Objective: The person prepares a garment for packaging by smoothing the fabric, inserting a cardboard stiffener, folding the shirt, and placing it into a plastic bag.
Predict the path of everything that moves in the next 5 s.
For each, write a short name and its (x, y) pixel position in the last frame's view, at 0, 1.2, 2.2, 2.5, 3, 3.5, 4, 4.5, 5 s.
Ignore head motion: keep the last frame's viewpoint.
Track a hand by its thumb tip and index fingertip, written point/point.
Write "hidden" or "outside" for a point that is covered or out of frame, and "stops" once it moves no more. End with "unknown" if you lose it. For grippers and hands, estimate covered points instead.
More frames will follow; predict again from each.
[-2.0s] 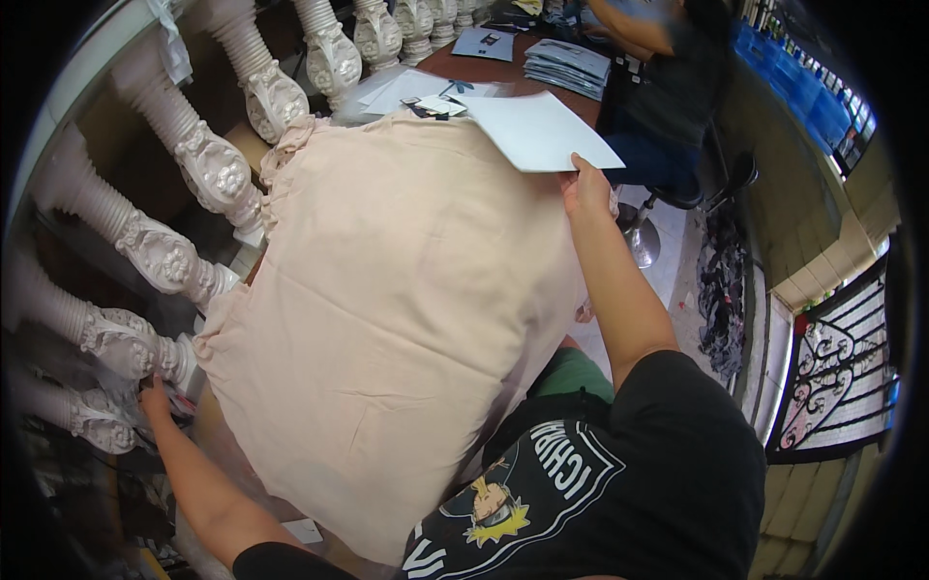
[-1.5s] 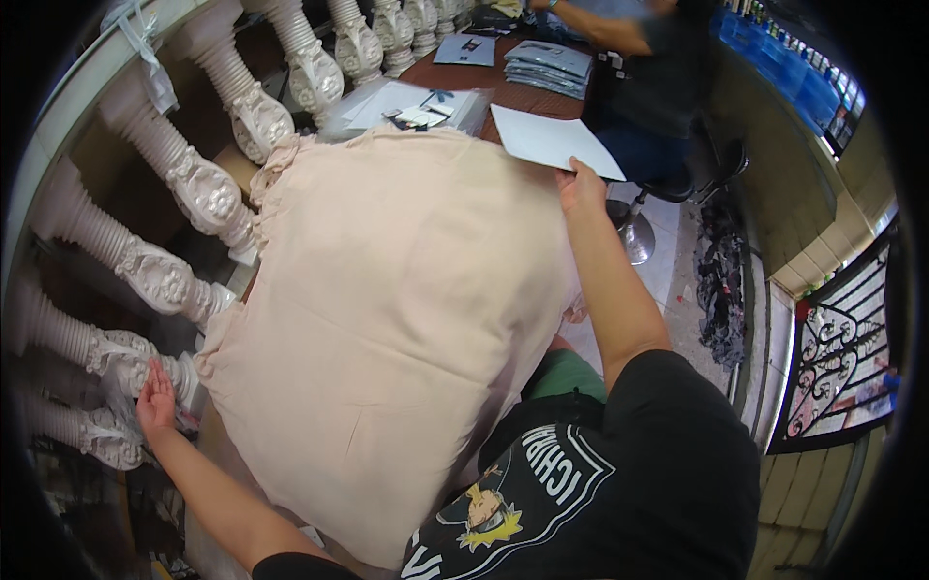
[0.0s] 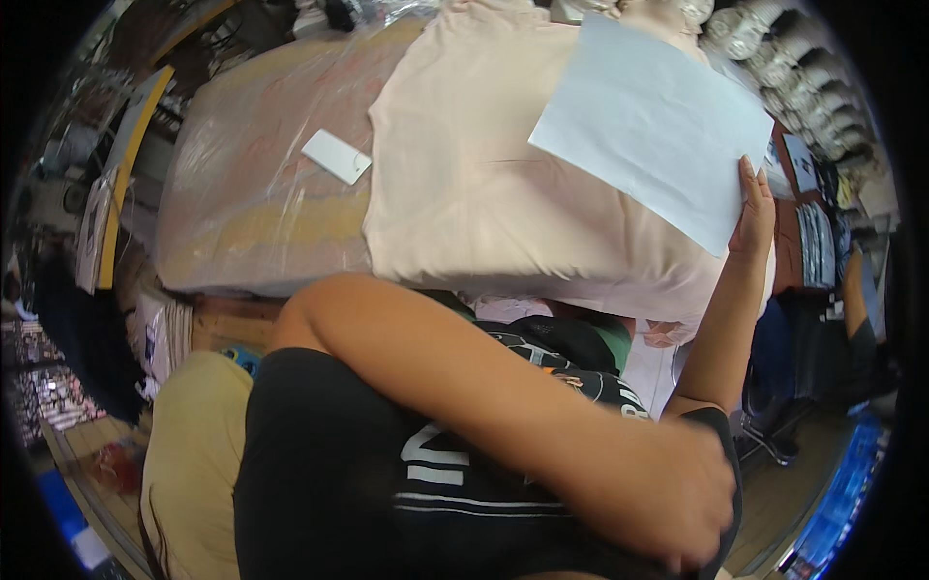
white and grey cardboard sheet: (653, 128) (521, 168) (485, 178) (474, 171) stops
left hand: (670, 546)/(682, 537) (410, 147)/(403, 141) (394, 178)/(386, 160) (386, 187)/(376, 167) (355, 179)/(352, 175) (386, 190)/(373, 178) (385, 191)/(374, 177) (483, 192)/(455, 149) unknown
right hand: (742, 158)/(732, 148) (623, 173)/(621, 165) (595, 165)/(593, 152) (574, 158)/(580, 148) (568, 163)/(575, 155) stops

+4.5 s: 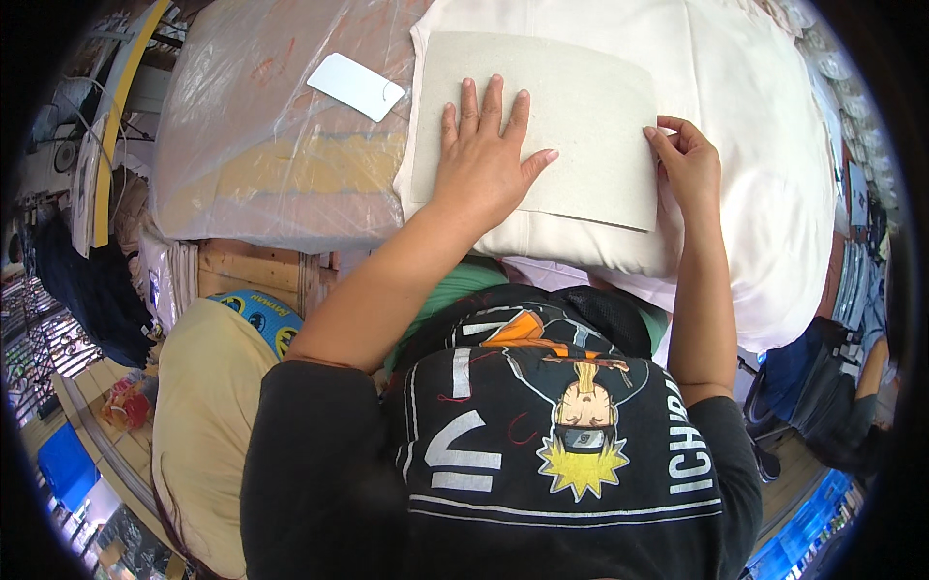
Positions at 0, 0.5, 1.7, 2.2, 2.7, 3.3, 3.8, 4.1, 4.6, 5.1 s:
white and grey cardboard sheet: (537, 126) (539, 128) (553, 130) (553, 130) (553, 130) (553, 130) (549, 131) (549, 128) (546, 132) (555, 132)
right hand: (650, 132)/(656, 125) (649, 131)/(654, 124) (740, 158)/(739, 155) (688, 204)/(682, 199) (771, 327)/(764, 329) (687, 194)/(685, 200) (648, 172)/(652, 188) (648, 174)/(651, 189) (644, 175)/(646, 189) (729, 241)/(726, 248)

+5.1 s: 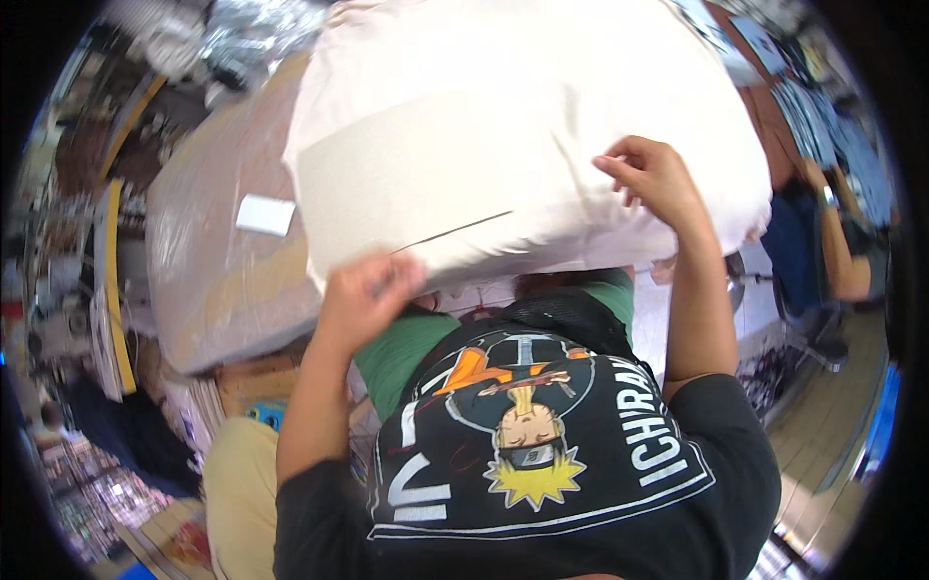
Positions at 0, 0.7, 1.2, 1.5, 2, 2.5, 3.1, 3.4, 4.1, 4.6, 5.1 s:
pale pink long-sleeved garment: (530, 123) (535, 137) (537, 158) (536, 156) (533, 159) (493, 117) (490, 129) (517, 120) (532, 116) (558, 113) (548, 103)
left hand: (415, 282)/(410, 269) (442, 323)/(436, 304) (398, 326)/(403, 312) (422, 335)/(432, 329) (411, 403)/(398, 355) (237, 69)/(236, 63) (311, 248)/(298, 244) (416, 109)/(411, 80) (444, 103)/(438, 96) (456, 106)/(449, 92) (460, 104)/(448, 96)
right hand: (600, 162)/(612, 170) (727, 229)/(715, 230) (771, 214)/(763, 211) (788, 194)/(779, 187) (795, 171)/(788, 161) (739, 58)/(734, 59) (719, 83)/(720, 71) (708, 67)/(711, 62) (696, 42)/(695, 38) (749, 93)/(747, 93) (676, 38)/(676, 27)

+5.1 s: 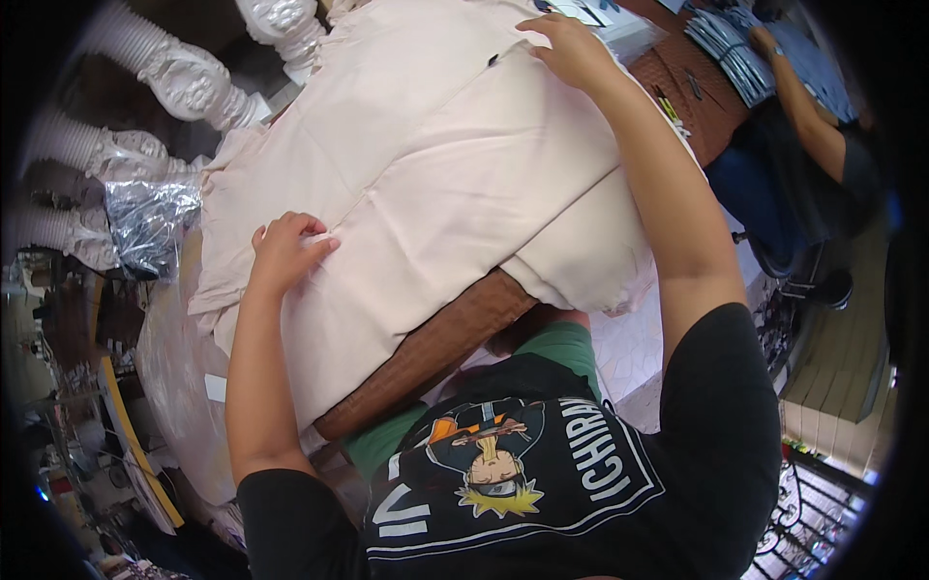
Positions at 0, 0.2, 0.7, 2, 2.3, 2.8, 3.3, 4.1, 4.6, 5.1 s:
pale pink long-sleeved garment: (421, 188) (416, 182) (407, 188) (312, 294) (312, 294) (312, 294) (328, 258) (333, 257) (351, 245) (353, 251)
left hand: (328, 245)/(317, 237) (329, 248)/(320, 236) (331, 245)/(322, 219) (243, 427)/(238, 418) (288, 427)/(273, 423) (283, 424)/(275, 420) (180, 291)/(176, 285) (155, 237)/(154, 216) (169, 241)/(177, 221) (232, 251)/(207, 237)
right hand: (528, 47)/(525, 33) (523, 47)/(521, 38) (526, 35)/(525, 31) (392, 192)/(380, 167) (299, 309)/(275, 299) (258, 330)/(242, 323) (200, 256)/(193, 238) (142, 237)/(144, 221) (220, 188)/(221, 166) (200, 194)/(195, 187)

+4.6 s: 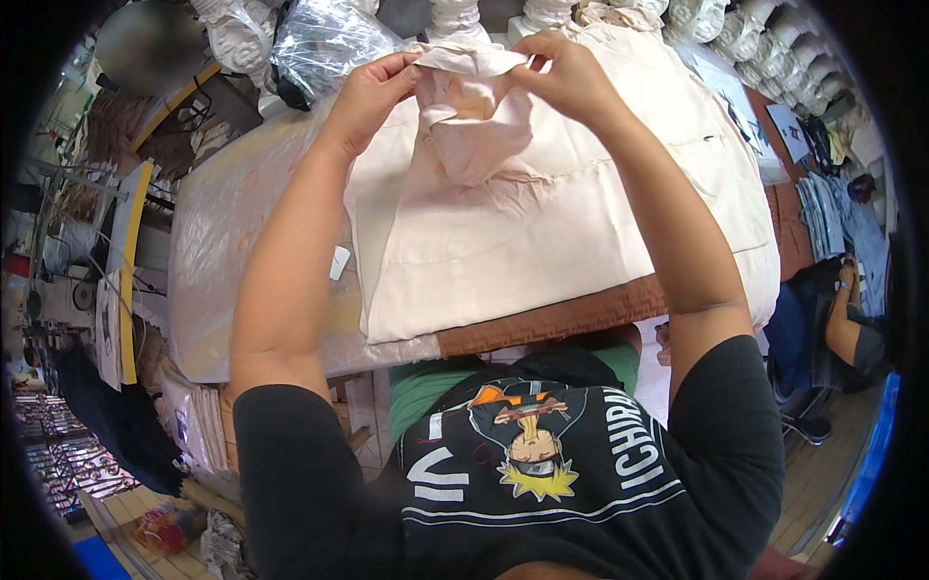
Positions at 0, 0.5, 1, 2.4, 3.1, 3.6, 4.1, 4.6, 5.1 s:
pale pink long-sleeved garment: (544, 196) (548, 201) (549, 197) (570, 212) (567, 203) (563, 206) (554, 215) (566, 210) (565, 203)
left hand: (421, 65)/(430, 58) (486, 124)/(474, 93) (446, 108)/(437, 97) (485, 187)/(474, 181) (496, 179)/(491, 167) (471, 166)/(475, 147) (485, 242)/(484, 220) (474, 243)/(470, 238) (436, 224)/(427, 213)
right hand: (516, 69)/(516, 55) (499, 58)/(487, 48) (516, 49)/(504, 57) (610, 202)/(623, 206) (619, 169)/(617, 177) (586, 165)/(591, 137) (564, 194)/(563, 166) (646, 188)/(646, 171) (625, 181)/(637, 175)

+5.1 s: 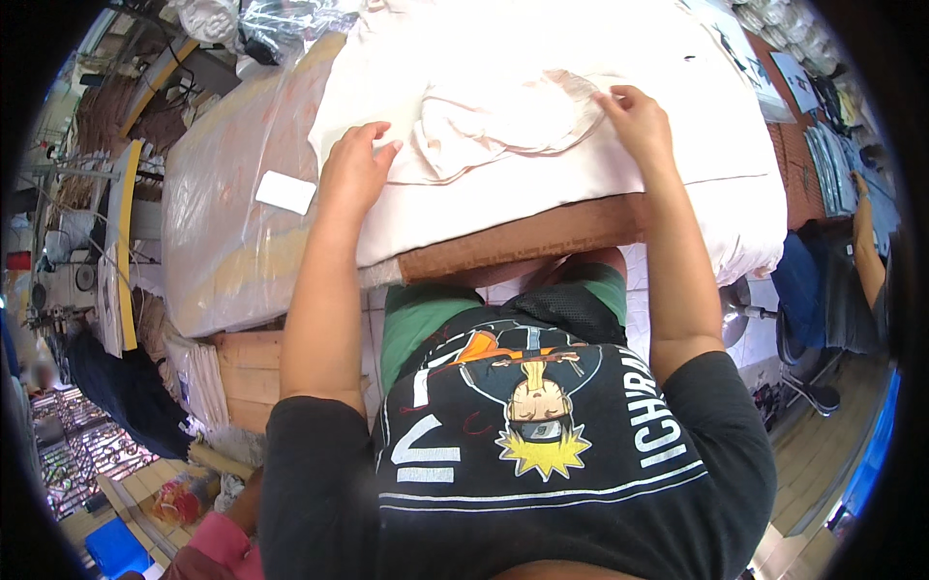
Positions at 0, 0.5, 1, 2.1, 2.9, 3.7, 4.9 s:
pale pink long-sleeved garment: (537, 123) (532, 107) (532, 107) (524, 109) (509, 91) (528, 125) (479, 117)
left hand: (397, 149)/(390, 141) (367, 39)/(366, 32) (430, 48)/(425, 45) (415, 6)/(394, 4) outside (409, 286)/(390, 226) (107, 134)/(94, 104)
right hand: (601, 99)/(617, 95) (643, 19)/(647, 12) outside outside outside (708, 107)/(700, 90) (767, 79)/(769, 75)

